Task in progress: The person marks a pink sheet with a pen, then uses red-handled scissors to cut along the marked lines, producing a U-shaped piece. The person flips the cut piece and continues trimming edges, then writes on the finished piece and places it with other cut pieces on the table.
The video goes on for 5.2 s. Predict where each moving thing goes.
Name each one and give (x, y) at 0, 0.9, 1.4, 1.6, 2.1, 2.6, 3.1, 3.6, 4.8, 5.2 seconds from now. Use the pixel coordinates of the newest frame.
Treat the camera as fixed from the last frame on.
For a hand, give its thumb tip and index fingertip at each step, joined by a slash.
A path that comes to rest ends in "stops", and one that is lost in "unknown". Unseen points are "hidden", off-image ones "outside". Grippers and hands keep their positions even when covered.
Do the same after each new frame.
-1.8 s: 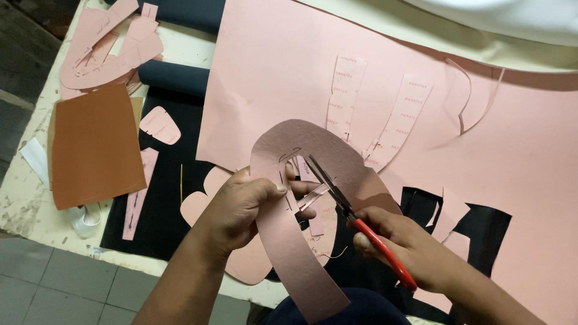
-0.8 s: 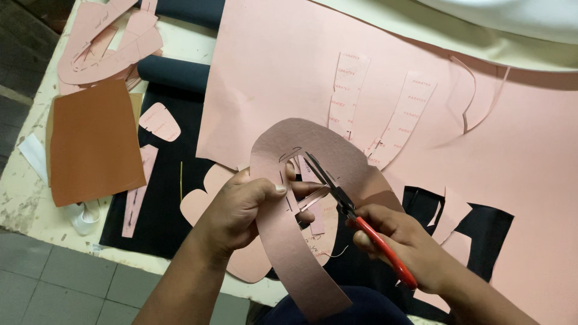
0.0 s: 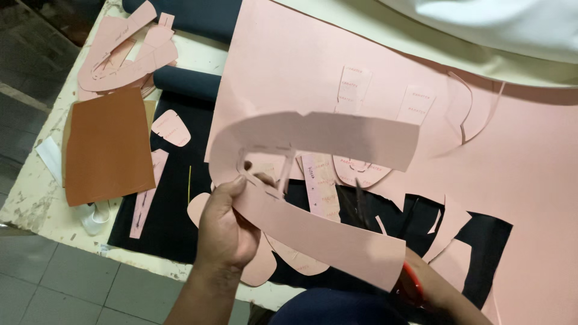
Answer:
U-shaped pink cut piece: (298, 133) (329, 203) (335, 202) (332, 201) (314, 183) (337, 209) (338, 213) (306, 201) (310, 216) (304, 211)
red-handled scissors: (384, 244) (359, 242) (363, 242) (362, 240) (372, 231) (408, 213) (399, 214) (421, 216) (419, 205) (422, 208)
left hand: (235, 180)/(246, 165) (313, 263)/(315, 230) (317, 267)/(323, 234) (317, 265)/(322, 232) (309, 248)/(313, 223) (320, 252)/(330, 238) (314, 249)/(325, 237) (316, 248)/(319, 227) (282, 229)/(330, 230) (298, 228)/(322, 220)
right hand: (388, 243)/(371, 244) (367, 262)/(349, 254) (356, 254)/(346, 246) (357, 253)/(347, 245) (383, 246)/(356, 236) (380, 237)/(380, 216) (372, 243)/(372, 227) (388, 232)/(379, 216) (387, 220)/(383, 201) (384, 223)/(384, 212)

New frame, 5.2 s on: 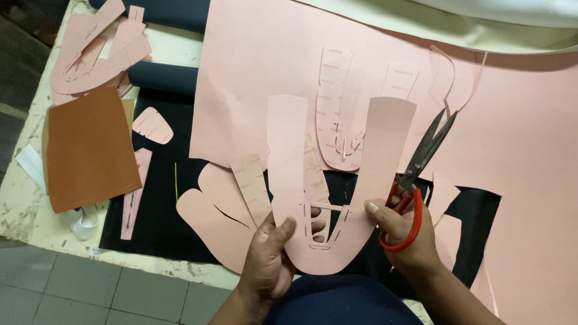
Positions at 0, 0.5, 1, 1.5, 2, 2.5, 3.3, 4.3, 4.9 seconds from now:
U-shaped pink cut piece: (288, 197) (306, 210) (285, 193) (265, 191) (273, 194) (278, 210) (276, 214) (258, 203) (281, 149)
red-handled scissors: (406, 183) (387, 190) (395, 192) (390, 178) (389, 187) (390, 188) (389, 188) (393, 181) (435, 200)
left hand: (282, 214)/(307, 205) (317, 277)/(323, 215) (291, 217)/(303, 203) (282, 216)/(288, 199) (288, 219)/(292, 202) (294, 236)/(297, 218) (291, 238)/(295, 224) (268, 226)/(276, 209) (199, 222)/(242, 186)
right hand: (370, 202)/(370, 191) (357, 216)/(358, 197) (362, 215)/(358, 198) (373, 197)/(400, 183) (373, 199)/(398, 184) (374, 200)/(397, 184) (373, 201)/(397, 186) (378, 196)/(400, 181) (402, 220)/(400, 216)

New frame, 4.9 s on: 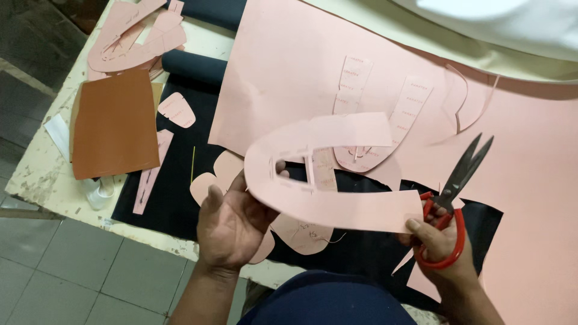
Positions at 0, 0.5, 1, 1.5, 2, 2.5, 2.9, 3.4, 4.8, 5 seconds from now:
U-shaped pink cut piece: (305, 135) (313, 119) (369, 141) (371, 144) (374, 147) (360, 141) (336, 135) (324, 150) (314, 165) (314, 164)
red-handled scissors: (443, 201) (367, 233) (345, 211) (345, 213) (346, 215) (344, 204) (345, 199) (349, 201) (351, 212) (350, 212)
left hand: (229, 186)/(266, 163) (263, 177)/(267, 164) (315, 193)/(320, 180) (317, 196)/(322, 184) (318, 199)/(321, 184) (299, 184)/(297, 169) (306, 198)/(302, 175) (302, 212)/(300, 183) (296, 212)/(297, 188) (295, 212)/(296, 189)
right hand: (409, 217)/(408, 216) (365, 250)/(358, 238) (343, 229)/(333, 216) (342, 228)/(336, 208) (344, 226)/(334, 214) (343, 231)/(333, 220) (350, 235)/(340, 226) (369, 237)/(357, 230) (371, 260)/(361, 263) (371, 258)/(366, 265)

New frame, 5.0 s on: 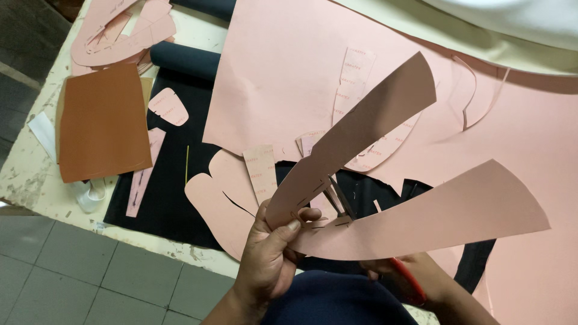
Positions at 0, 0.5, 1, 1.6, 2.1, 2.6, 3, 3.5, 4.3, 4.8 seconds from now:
U-shaped pink cut piece: (314, 170) (313, 167) (310, 165) (311, 173) (308, 170) (320, 183) (320, 185) (318, 183) (300, 152) (335, 172)
red-handled scissors: (351, 215) (349, 213) (346, 213) (347, 213) (346, 212) (352, 220) (352, 221) (351, 219) (368, 229) hidden
left hand: (294, 221)/(295, 196) (293, 220)/(294, 197) (290, 216)/(290, 189) (297, 224)/(296, 198) (294, 224)/(297, 196) (299, 215)/(308, 192) (299, 217)/(309, 195) (296, 216)/(307, 194) (222, 166)/(225, 158) (265, 165)/(268, 151)
right hand: (373, 263)/(368, 269) (371, 258)/(368, 268) (364, 259)/(362, 262) (364, 257)/(363, 262) (366, 251)/(368, 265) (357, 252)/(350, 243) (354, 243)/(345, 236) (354, 243)/(346, 234) (361, 251)/(363, 226) unknown

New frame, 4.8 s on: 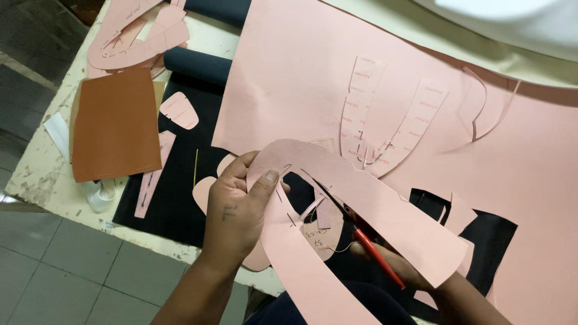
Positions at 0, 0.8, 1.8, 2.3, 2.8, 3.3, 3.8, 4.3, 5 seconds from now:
U-shaped pink cut piece: (344, 182) (346, 186) (345, 185) (346, 184) (347, 183) (349, 184) (349, 185) (347, 188) (278, 164)
left hand: (275, 173)/(278, 159) (277, 175)/(278, 157) (277, 173)/(278, 156) (278, 173)/(281, 158) (280, 174)/(281, 159) (280, 174)/(281, 159) (280, 175)/(280, 159) (278, 177)/(279, 163) (278, 211)/(283, 181)

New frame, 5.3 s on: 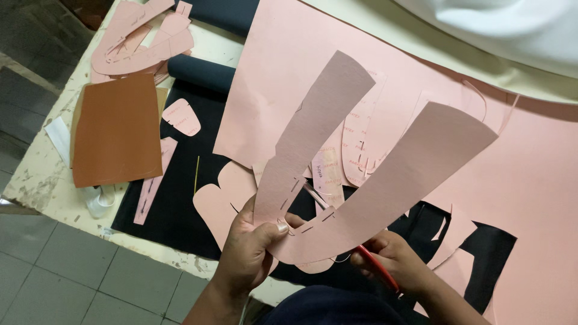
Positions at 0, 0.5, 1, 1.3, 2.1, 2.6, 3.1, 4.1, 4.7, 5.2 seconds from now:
U-shaped pink cut piece: (284, 173) (296, 184) (267, 186) (311, 208) (281, 207) (302, 241) (298, 249) (287, 249) (314, 229) (327, 230)
red-handled scissors: (358, 246) (356, 246) (424, 210) (352, 208) (442, 215) (423, 249) (415, 262) (393, 241) (381, 302) (368, 292)
left hand: (280, 224)/(289, 192) (280, 224)/(300, 204) (290, 232)/(299, 213) (314, 255)/(324, 245) (289, 239)/(297, 226) (314, 278)/(322, 259) (316, 292)/(328, 281) (332, 272)/(353, 272) (311, 256)/(312, 236) (318, 263)/(321, 246)
right hand: (352, 253)/(346, 244) (354, 266)/(355, 253) (389, 225)/(403, 204) (345, 226)/(356, 201) (427, 225)/(458, 210) (398, 271)/(389, 255) (387, 277)/(383, 260) (365, 270)/(375, 250) (369, 311)/(362, 297) (362, 308)/(351, 282)

